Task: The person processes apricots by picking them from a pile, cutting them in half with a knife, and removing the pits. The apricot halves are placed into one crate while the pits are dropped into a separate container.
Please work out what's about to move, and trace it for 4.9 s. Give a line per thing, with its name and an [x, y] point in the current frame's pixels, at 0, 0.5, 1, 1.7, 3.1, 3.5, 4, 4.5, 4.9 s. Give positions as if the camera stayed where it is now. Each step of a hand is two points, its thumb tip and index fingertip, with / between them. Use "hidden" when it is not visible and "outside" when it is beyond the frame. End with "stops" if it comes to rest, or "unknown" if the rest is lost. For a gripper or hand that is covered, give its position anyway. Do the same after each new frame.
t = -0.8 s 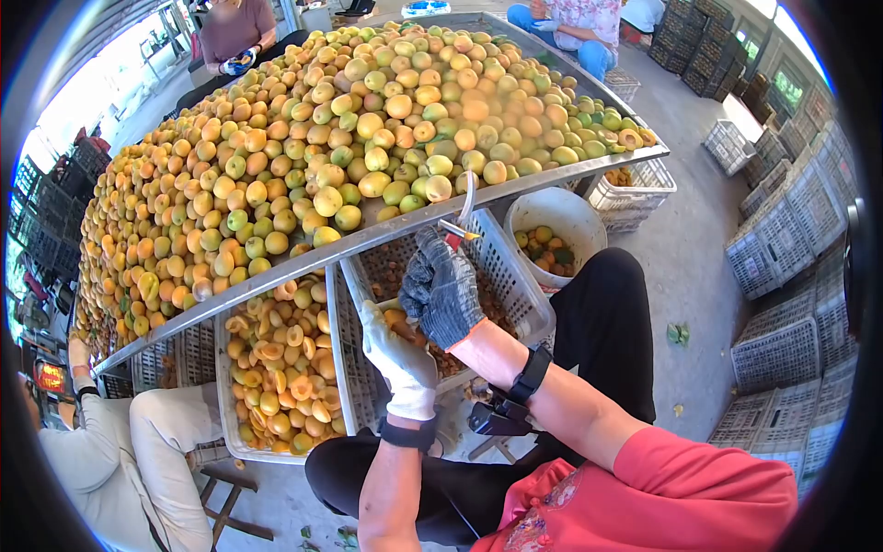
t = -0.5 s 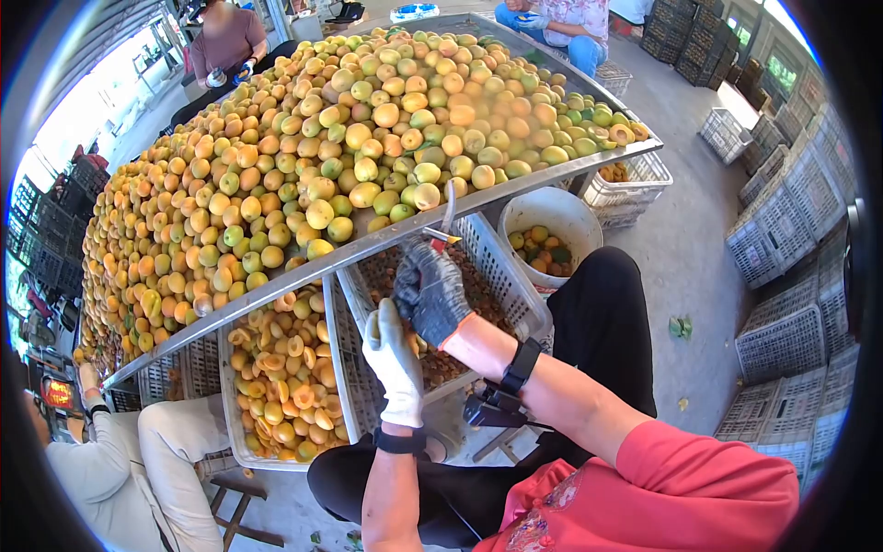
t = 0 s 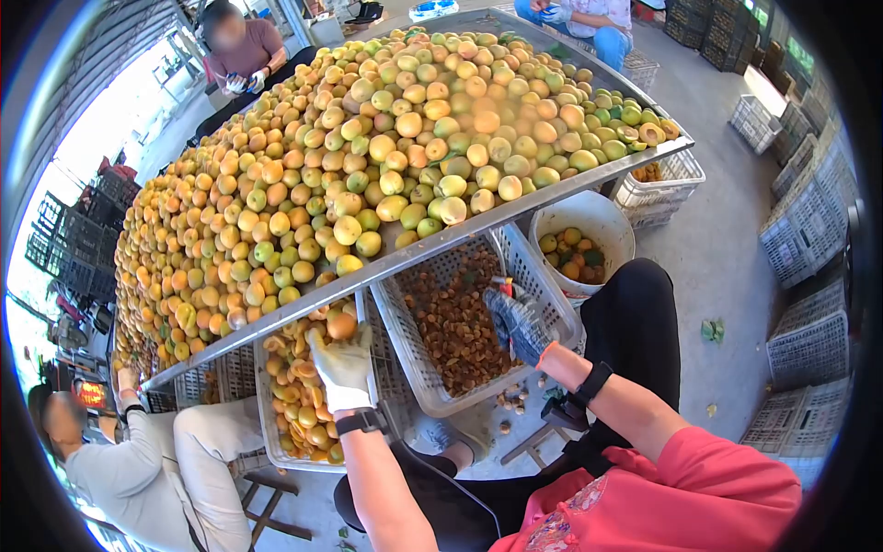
curved knife with red handle: [502, 283] [512, 288] [519, 286] [441, 350] [432, 336] [427, 335] [426, 335] [437, 327] [434, 321]
yellow-orange apricot: hidden hidden [395, 153] [383, 324] [396, 323] [400, 322] [397, 320] [410, 307] [411, 308]
left hand: [316, 329]/[334, 319] [356, 205]/[350, 198] [406, 163]/[389, 148] [352, 330]/[382, 306] [390, 329]/[401, 315] [378, 329]/[396, 308] [375, 325]/[397, 305] [390, 313]/[407, 293] [402, 317]/[408, 292]
right hand: [489, 291]/[488, 285] [515, 300]/[515, 306] [523, 299]/[521, 303] [460, 361]/[452, 349] [439, 342]/[441, 358] [430, 341]/[430, 353] [428, 341]/[425, 353] [439, 330]/[440, 344] [438, 329]/[439, 344]

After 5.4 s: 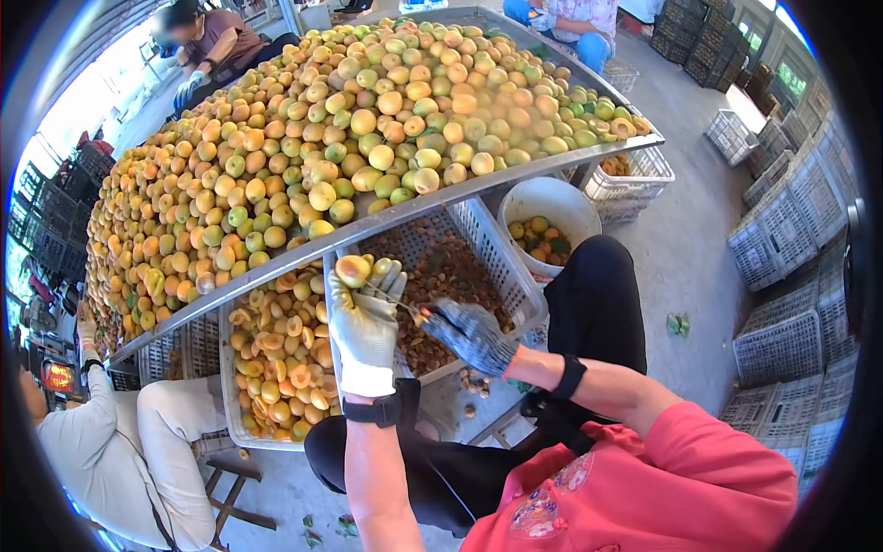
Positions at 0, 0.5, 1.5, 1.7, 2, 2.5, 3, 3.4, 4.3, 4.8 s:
curved knife with red handle: [411, 310] [389, 248] [393, 299] [393, 305] [420, 192] [411, 199] [432, 189] [420, 194] [418, 228] [392, 311]
yellow-orange apricot: [353, 270] [385, 288] [351, 301] [350, 300] [387, 315] [401, 317] [403, 317] [399, 311] [381, 294] [359, 296]
pitted apricot half: hidden hidden [411, 337] [411, 342] [407, 245] [398, 259] [414, 244] [403, 254] [413, 281] [419, 300]
left hand: [331, 274]/[366, 260] [373, 281]/[389, 276] [328, 308]/[353, 288] [329, 306]/[347, 283] [359, 302]/[388, 292] [374, 294]/[400, 297] [419, 313]/[392, 289] [415, 307]/[392, 283] [388, 295]/[364, 274] [326, 290]/[355, 277]
right hand: [424, 324]/[429, 311] [384, 272]/[405, 275] [393, 320]/[393, 321] [394, 324]/[390, 316] [418, 210]/[406, 239] [389, 261]/[391, 228] [389, 255]/[402, 224] [387, 268]/[397, 223] [413, 258]/[414, 260] [406, 332]/[418, 318]

